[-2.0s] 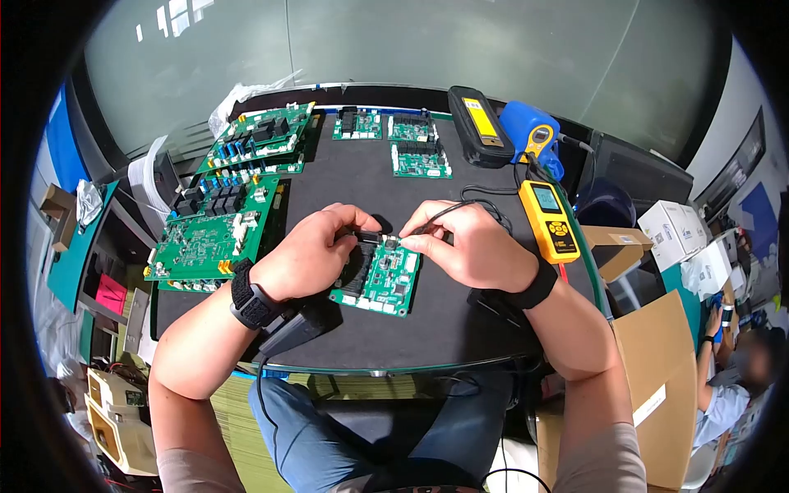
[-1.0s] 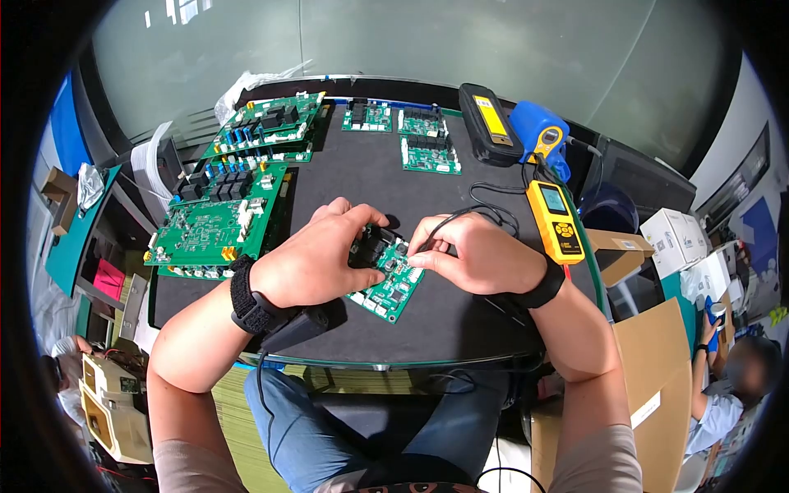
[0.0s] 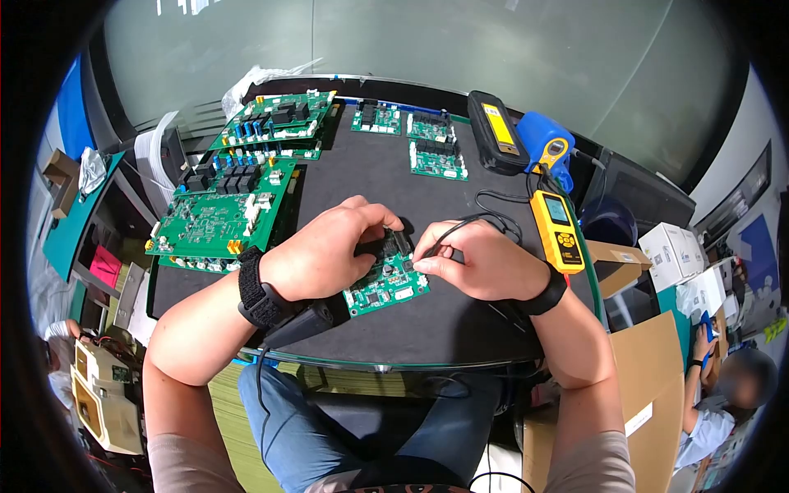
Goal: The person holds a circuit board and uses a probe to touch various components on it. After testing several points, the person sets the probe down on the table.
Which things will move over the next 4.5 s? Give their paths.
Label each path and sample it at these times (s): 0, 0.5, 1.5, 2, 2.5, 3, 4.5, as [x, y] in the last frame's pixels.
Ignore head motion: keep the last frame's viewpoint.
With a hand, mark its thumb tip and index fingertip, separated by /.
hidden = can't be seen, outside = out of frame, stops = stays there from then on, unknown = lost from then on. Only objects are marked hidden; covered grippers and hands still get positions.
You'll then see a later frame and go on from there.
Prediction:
small green circuit board: [382, 274] [382, 273] [383, 271] [390, 272] [399, 276] stops
black test probe with cable: [438, 253] [436, 257] [435, 262] [431, 274] [431, 287] [430, 290] [426, 292]
left hand: [367, 264]/[396, 229] [370, 267]/[391, 224] [375, 261]/[394, 220] [384, 261]/[391, 223] [388, 266]/[395, 233] stops
right hand: [424, 267]/[420, 265] [426, 272]/[418, 270] [423, 277]/[417, 274] [418, 290]/[407, 282] [416, 303]/[410, 297] stops

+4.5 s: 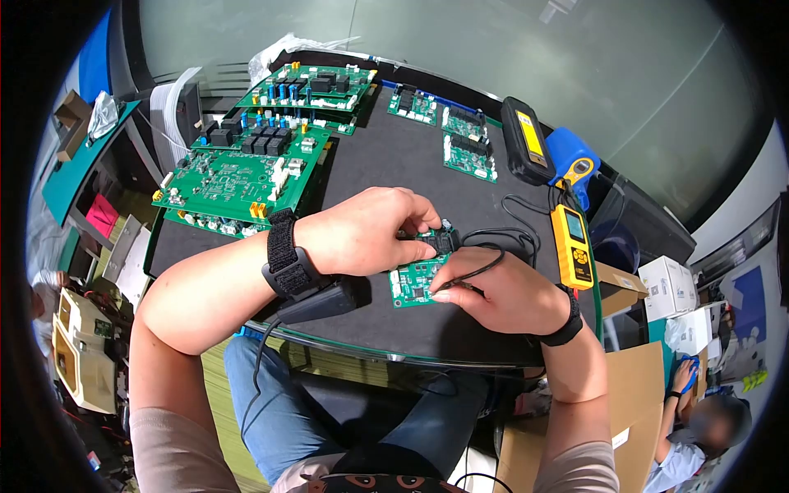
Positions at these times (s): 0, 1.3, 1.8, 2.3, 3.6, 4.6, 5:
small green circuit board: [425, 266] [424, 266] [425, 266] [424, 269] [408, 269] [409, 275] [410, 275]
left hand: [425, 255]/[430, 230] [422, 256]/[430, 230] [420, 262]/[430, 227] [412, 268]/[420, 234] [402, 252]/[399, 214] [411, 240]/[399, 228] [408, 239]/[394, 230]
right hand: [443, 298]/[440, 287] [445, 296]/[433, 290] [440, 303]/[432, 291] [441, 298]/[433, 284] [444, 287]/[448, 279] [449, 283]/[450, 281] [449, 289]/[456, 283]

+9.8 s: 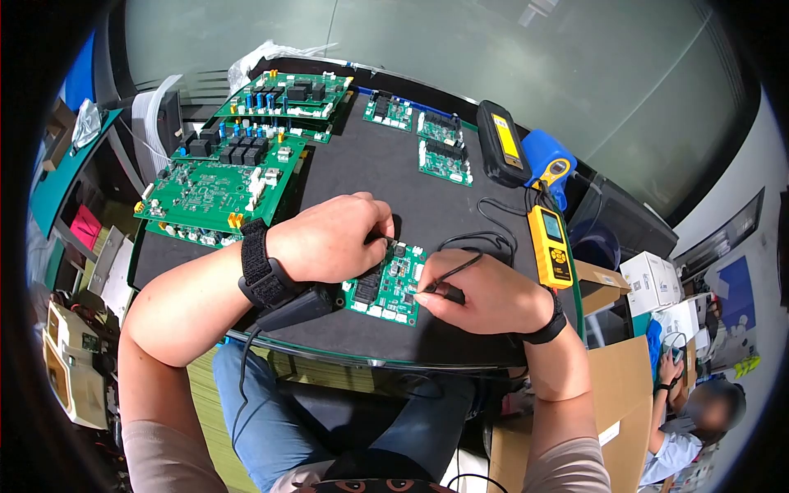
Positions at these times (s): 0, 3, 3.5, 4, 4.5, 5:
black test probe with cable: [440, 290] [442, 285] [436, 280] [438, 273] [435, 287] [432, 298]
right hand: [424, 304]/[429, 292] [425, 299]/[430, 288] [424, 291]/[424, 283] [428, 286]/[423, 278] [422, 301]/[420, 293] [416, 314]/[416, 300]

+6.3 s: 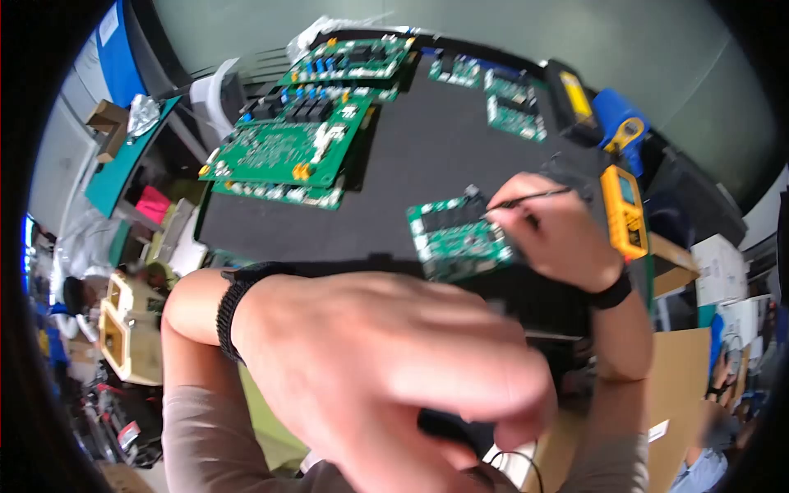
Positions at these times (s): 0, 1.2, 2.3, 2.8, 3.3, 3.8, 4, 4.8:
black test probe with cable: [514, 206] [512, 207] [511, 210] [499, 233] [492, 236] [484, 250] [487, 246] [498, 242]
left hand: [458, 480]/[490, 442] outside outside [463, 213]/[446, 194] [453, 234]/[447, 203] [445, 230]/[446, 200] [448, 232]/[444, 204] [448, 228]/[450, 187]
right hand: [498, 216]/[510, 220] [494, 218]/[507, 219] [494, 222]/[507, 224] [488, 249]/[482, 241] [475, 253]/[474, 244] [476, 257]/[473, 255] [480, 253]/[480, 253] [480, 253]/[487, 246]

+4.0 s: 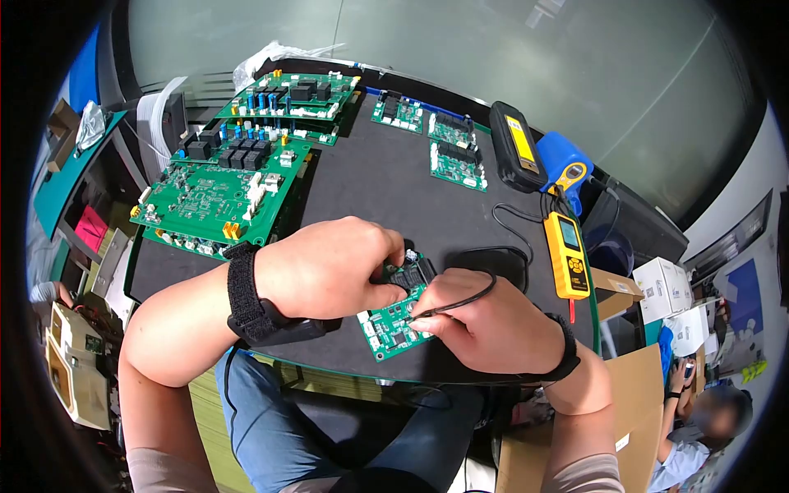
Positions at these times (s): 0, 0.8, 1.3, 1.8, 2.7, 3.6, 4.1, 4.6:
left hand: [391, 298]/[385, 265] [391, 294]/[392, 248] [391, 291]/[393, 246] [391, 292]/[391, 247] [395, 294]/[395, 246] [395, 306]/[396, 248] [380, 305]/[410, 248] [375, 295]/[418, 253]
right hand: [427, 321]/[427, 321] [426, 319]/[433, 310] [426, 319]/[431, 311] [422, 321]/[431, 311] [429, 323]/[432, 312] [427, 313]/[429, 304] [426, 313]/[426, 308] [422, 322]/[417, 317]

